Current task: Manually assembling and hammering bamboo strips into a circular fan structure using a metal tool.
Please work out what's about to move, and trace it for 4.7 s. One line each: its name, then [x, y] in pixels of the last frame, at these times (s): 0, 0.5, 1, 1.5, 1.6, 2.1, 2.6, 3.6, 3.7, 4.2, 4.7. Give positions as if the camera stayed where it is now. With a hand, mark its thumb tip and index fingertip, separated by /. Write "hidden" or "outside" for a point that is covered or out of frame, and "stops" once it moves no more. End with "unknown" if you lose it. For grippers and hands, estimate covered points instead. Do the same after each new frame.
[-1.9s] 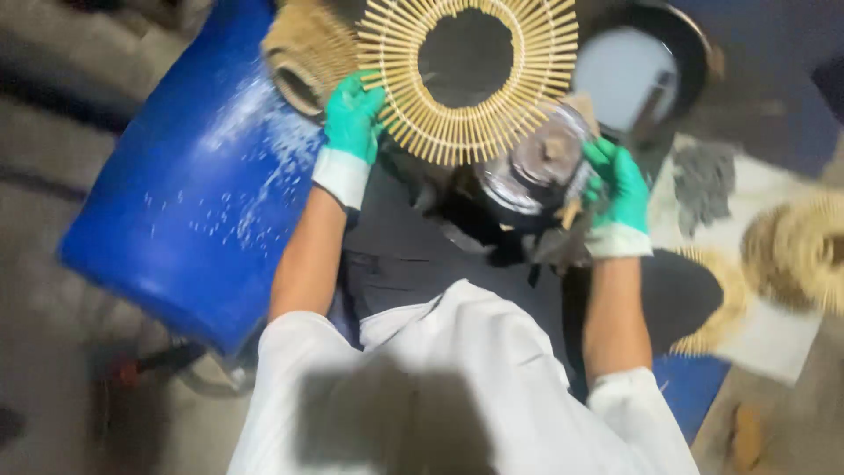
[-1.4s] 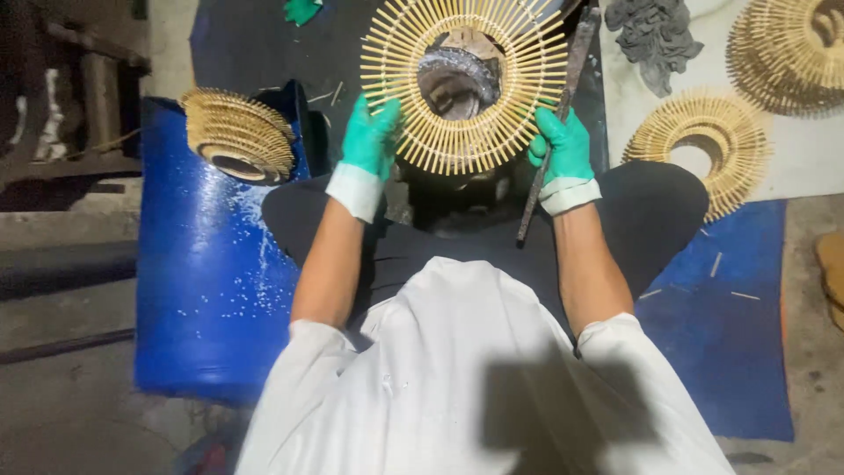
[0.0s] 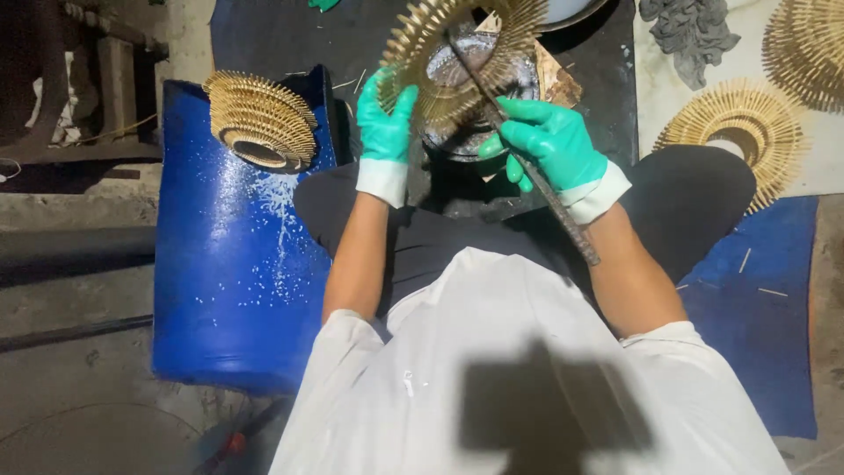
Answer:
long flat metal bar tool: [522, 150] [534, 166] [525, 154] [521, 164] [528, 158] [530, 159] [527, 149] [526, 175] [519, 159] [529, 149] [531, 170]
left hand: [421, 93]/[405, 69] [410, 85]/[391, 64] [418, 86]/[400, 60] [409, 92]/[394, 75] [410, 92]/[397, 78] [407, 87]/[390, 69] [414, 85]/[395, 66] [406, 86]/[388, 68] [407, 88]/[388, 68] [410, 98]/[393, 76] [403, 90]/[387, 75]
right hand: [511, 129]/[497, 104] [510, 142]/[494, 122] [512, 138]/[495, 120] [503, 138]/[484, 126] [511, 132]/[490, 125] [510, 137]/[495, 119] [516, 124]/[500, 111] [505, 140]/[487, 124] [506, 136]/[490, 121] [515, 123]/[498, 107] [508, 140]/[491, 126]

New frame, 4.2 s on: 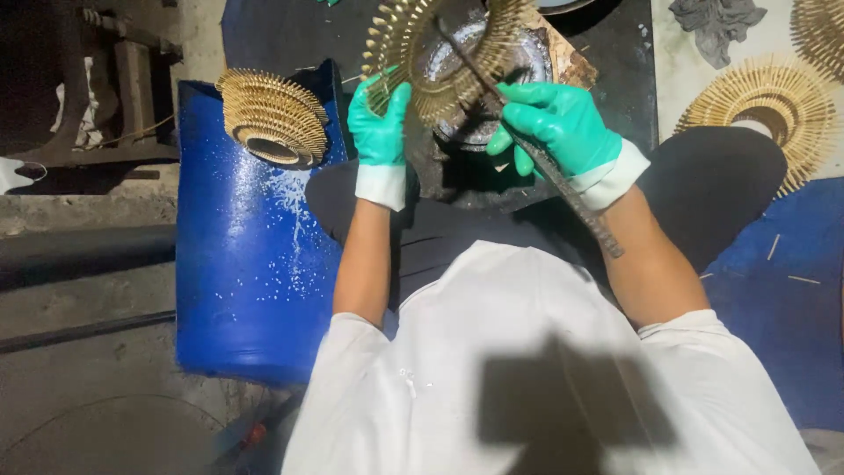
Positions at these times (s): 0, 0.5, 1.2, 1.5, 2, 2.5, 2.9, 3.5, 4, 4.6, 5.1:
spoked bamboo ring: [446, 37] [454, 36] [447, 36] [458, 41] [464, 41] [463, 47] [460, 56] [468, 58] [485, 94] [483, 101] [488, 103]
long flat metal bar tool: [529, 139] [533, 160] [522, 132] [534, 158] [531, 149] [531, 162] [555, 173] [598, 95] [565, 100] [562, 101] [569, 96]
left hand: [408, 93]/[390, 73] [401, 86]/[384, 71] [402, 88]/[386, 72] [402, 90]/[388, 75] [418, 98]/[399, 74] [415, 99]/[400, 85] [409, 99]/[390, 82] [429, 117]/[428, 98] [439, 140]/[415, 117] [435, 135]/[415, 115] [509, 129]/[478, 86]
right hand: [512, 112]/[494, 96] [506, 130]/[489, 117] [505, 116]/[490, 105] [507, 129]/[492, 118] [511, 121]/[493, 117] [511, 147]/[496, 132] [522, 143]/[503, 128] [599, 44]/[578, 61] [540, 92]/[545, 91] [535, 91]/[541, 91] [541, 97]/[547, 98]

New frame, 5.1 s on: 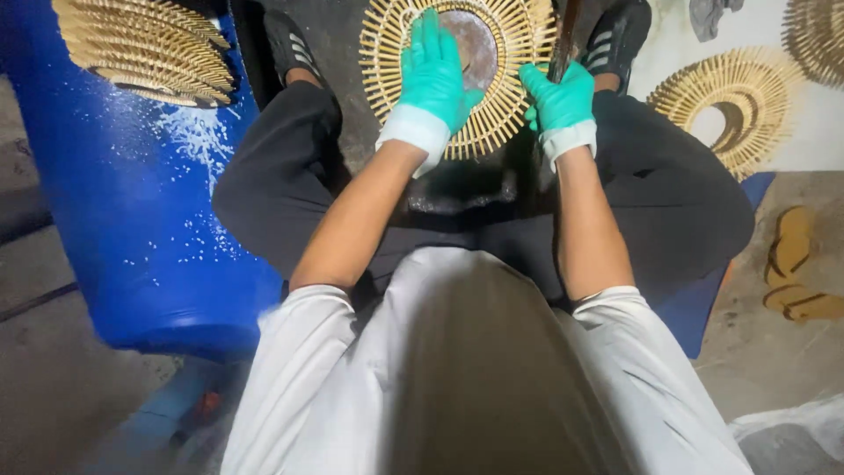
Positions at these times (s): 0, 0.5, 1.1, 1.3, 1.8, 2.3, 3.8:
spoked bamboo ring: [458, 59] [463, 52] [454, 62] [455, 69] [450, 65] [446, 73] [442, 79]
long flat metal bar tool: [559, 73] [561, 105] [549, 139] [536, 150] [562, 167] [549, 180] [544, 182]
left hand: [479, 96]/[445, 29] [464, 95]/[473, 10] [464, 107]/[447, 27] [458, 113]/[449, 36] [458, 110]/[448, 38] [449, 105]/[454, 50] [436, 103]/[444, 45]
right hand: [525, 68]/[531, 67] [557, 82]/[544, 94] [545, 151]/[549, 123] [536, 155]/[535, 129] [561, 165]/[551, 146] [555, 164]/[547, 151] [551, 164]/[547, 147]

